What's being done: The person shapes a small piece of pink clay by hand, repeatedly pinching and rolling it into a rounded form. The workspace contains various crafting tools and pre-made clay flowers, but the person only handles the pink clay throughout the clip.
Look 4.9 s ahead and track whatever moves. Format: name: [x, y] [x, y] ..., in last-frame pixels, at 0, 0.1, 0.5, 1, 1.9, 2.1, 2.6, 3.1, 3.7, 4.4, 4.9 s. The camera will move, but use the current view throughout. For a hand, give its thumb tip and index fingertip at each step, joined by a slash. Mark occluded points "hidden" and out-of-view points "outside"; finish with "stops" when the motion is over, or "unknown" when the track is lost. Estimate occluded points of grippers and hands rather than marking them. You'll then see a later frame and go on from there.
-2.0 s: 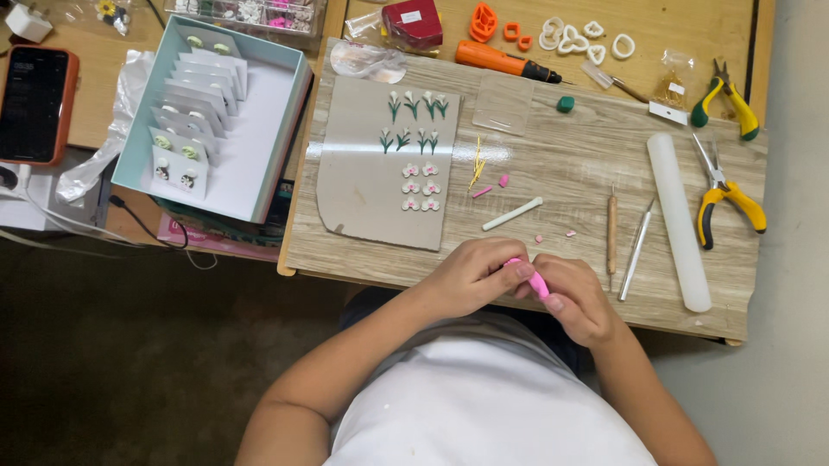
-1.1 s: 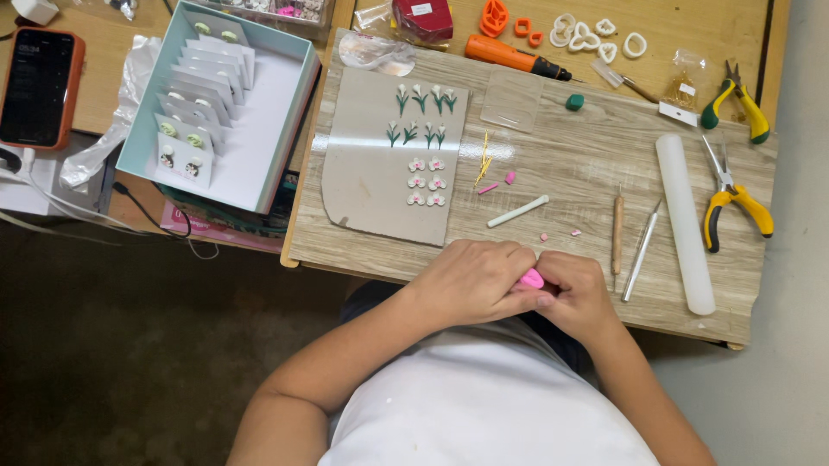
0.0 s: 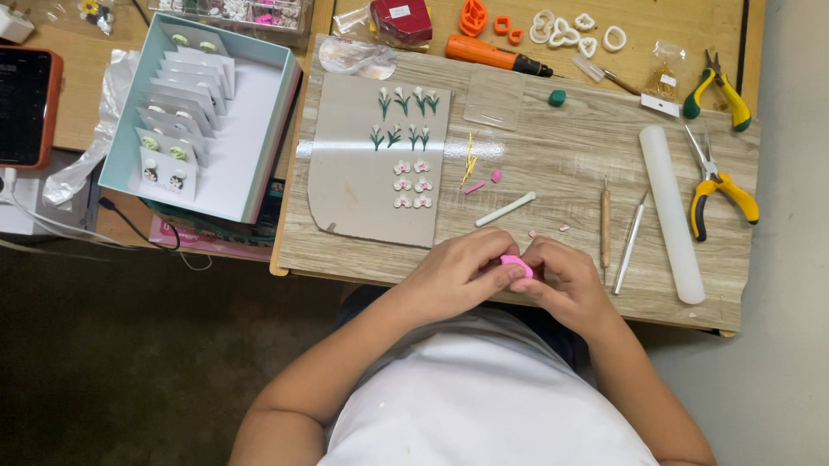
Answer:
small lump of pink clay: [516, 264] [517, 269] [530, 271] [521, 269] [527, 271] [527, 269] [518, 269] [530, 275] [521, 266] [511, 271] [508, 268]
left hand: [521, 271]/[509, 267] [523, 274]/[511, 274] [540, 255]/[532, 279] [514, 243]/[506, 270] [516, 258]/[496, 293] [517, 243]/[489, 278] [511, 245]/[499, 280] [537, 306]/[500, 280] [512, 255]/[491, 274] [509, 266]/[500, 271] [512, 278]/[501, 251]
right hand: [509, 282]/[522, 278] [512, 285]/[526, 283] [534, 269]/[534, 285] [514, 298]/[517, 284] [538, 261]/[544, 306] [536, 278]/[522, 303] [508, 287]/[516, 274] [507, 273]/[528, 289] [495, 272]/[522, 263] [513, 276]/[505, 289] [510, 272]/[514, 287]

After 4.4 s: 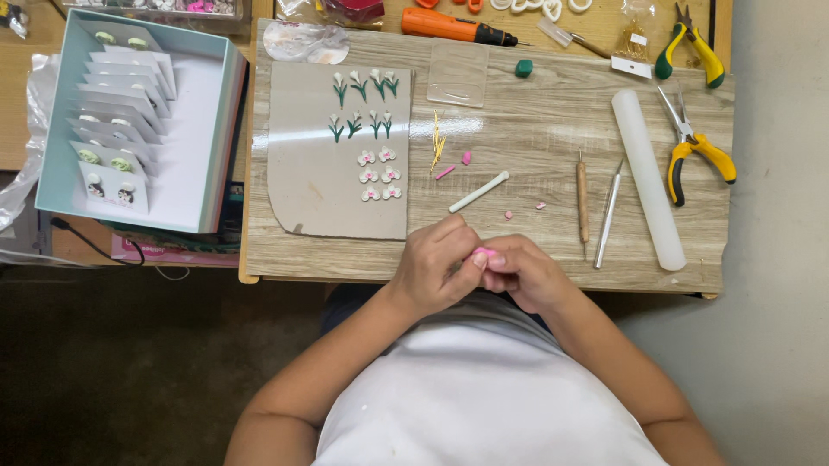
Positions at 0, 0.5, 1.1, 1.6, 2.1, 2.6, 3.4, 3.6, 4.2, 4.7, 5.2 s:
small lump of pink clay: [488, 256] [486, 253] [502, 268] [512, 246] [500, 233] [489, 246] [491, 250] [489, 250] [499, 239] [505, 250] [501, 249]
left hand: [484, 254]/[476, 259] [488, 267]/[476, 239] [504, 278]/[464, 288] [495, 235]/[479, 264] [434, 199]/[485, 256] [483, 250]/[480, 234] [493, 252]/[490, 246] [495, 253]/[491, 239] [496, 244]/[494, 232] [492, 237]/[494, 236] [497, 238]/[499, 231]
right hand: [492, 261]/[486, 274] [490, 256]/[496, 271] [508, 284]/[500, 293] [513, 251]/[521, 280] [532, 229]/[503, 262] [501, 242]/[490, 261] [507, 245]/[501, 257] [506, 248]/[509, 261] [519, 229]/[526, 258] [533, 250]/[512, 280] [490, 271]/[501, 223]

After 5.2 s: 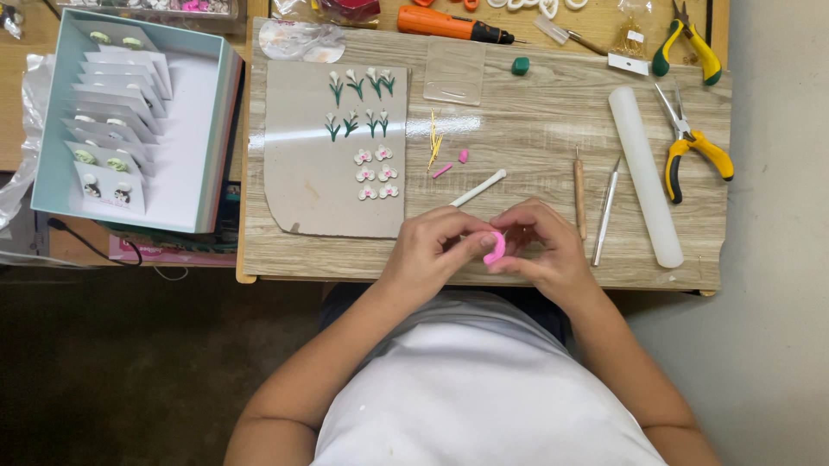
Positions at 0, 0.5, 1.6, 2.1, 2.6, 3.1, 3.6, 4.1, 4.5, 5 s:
small lump of pink clay: [497, 247] [502, 256] [498, 257] [511, 237] [499, 243] [504, 275] [490, 264] [494, 250] [494, 254] [491, 260]
left hand: [494, 237]/[495, 230] [501, 271]/[517, 251] [502, 274]/[470, 292] [504, 232]/[480, 274] [487, 232]/[458, 267] [497, 260]/[469, 293] [511, 306]/[471, 272] [506, 272]/[473, 264] [496, 259]/[472, 270] [491, 270]/[475, 261]
right hand: [487, 270]/[497, 222] [492, 278]/[521, 235] [501, 259]/[498, 264] [515, 235]/[518, 253] [493, 255]/[501, 258] [502, 293]/[510, 272] [484, 285]/[500, 271] [483, 259]/[499, 267] [481, 262]/[501, 262] [486, 270]/[497, 273]

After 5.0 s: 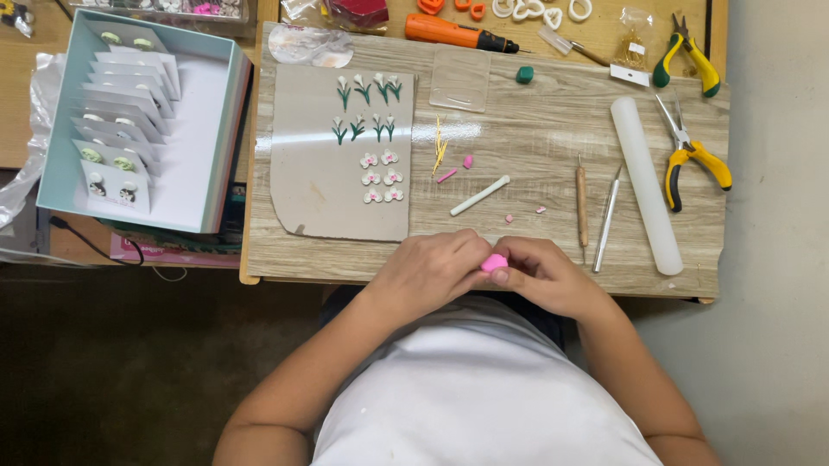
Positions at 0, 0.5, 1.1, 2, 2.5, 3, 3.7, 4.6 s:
small lump of pink clay: [495, 263] [498, 271] [499, 256] [503, 249] [496, 238] [507, 256] [508, 277] [511, 255]
left hand: [495, 273]/[479, 264] [511, 283]/[483, 285] [501, 257]/[482, 273] [495, 238]/[468, 261] [489, 214]/[463, 248] [522, 284]/[490, 268] [518, 293]/[481, 289] [511, 243]/[496, 291]
right hand: [490, 273]/[500, 276] [509, 266]/[515, 282] [511, 255]/[505, 275] [513, 246]/[526, 287] [513, 243]/[499, 273] [509, 278]/[515, 270] [508, 312]/[523, 286] [517, 250]/[523, 285]

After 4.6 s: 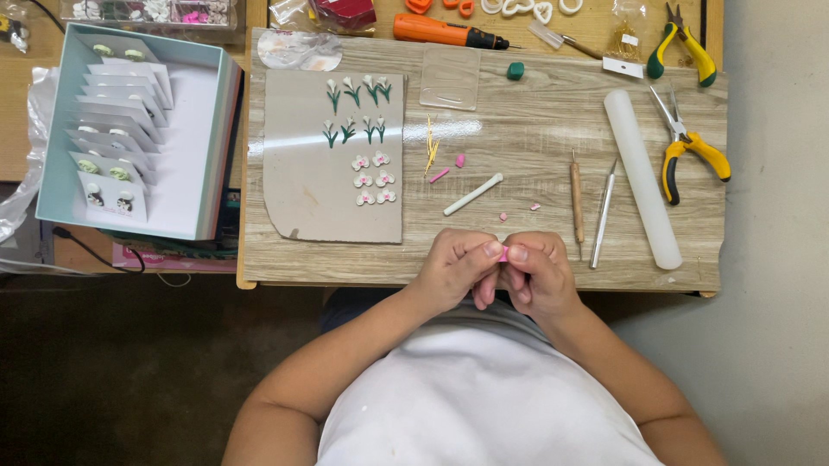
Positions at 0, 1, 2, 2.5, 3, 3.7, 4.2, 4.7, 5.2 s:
small lump of pink clay: [504, 254] [501, 271] [488, 262] [494, 256] [486, 260] [506, 256] [509, 255] [488, 272] [491, 282]
left hand: [502, 242]/[488, 290] [499, 255]/[483, 283] [505, 275]/[475, 270] [491, 245]/[467, 263] [496, 264]/[469, 267] [499, 245]/[482, 265] [506, 276]/[496, 237] [493, 284]/[468, 277] [498, 287]/[475, 289]
right hand: [510, 248]/[517, 283] [497, 286]/[511, 277] [475, 273]/[504, 273] [473, 252]/[494, 261] [484, 283]/[486, 256] [491, 265]/[500, 260] [504, 252]/[516, 265] [487, 285]/[491, 285] [492, 304]/[494, 293]

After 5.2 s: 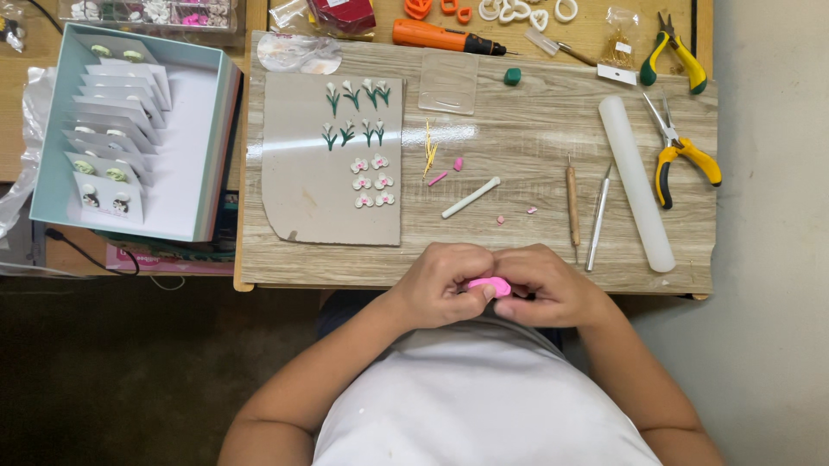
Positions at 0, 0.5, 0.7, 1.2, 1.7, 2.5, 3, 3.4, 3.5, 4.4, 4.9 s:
small lump of pink clay: [490, 285] [504, 265] [496, 267] [493, 269] [484, 268] [491, 267] [488, 277] [484, 263] [482, 258] [499, 266] [500, 258]
left hand: [496, 289]/[473, 292] [503, 273]/[486, 267] [504, 280]/[477, 273] [480, 257]/[459, 280] [478, 241]/[470, 273] [490, 262]/[478, 291] [495, 286]/[462, 292] [484, 258]/[472, 283] [481, 254]/[460, 277] [503, 285]/[480, 270] [502, 252]/[481, 270]
right hand: [491, 307]/[492, 296] [507, 266]/[517, 280] [501, 266]/[501, 280] [512, 265]/[497, 286] [477, 283]/[495, 275] [488, 283]/[501, 276] [481, 296]/[496, 279] [473, 276]/[491, 269] [471, 279]/[488, 262] [494, 264]/[506, 282] [501, 267]/[508, 283]

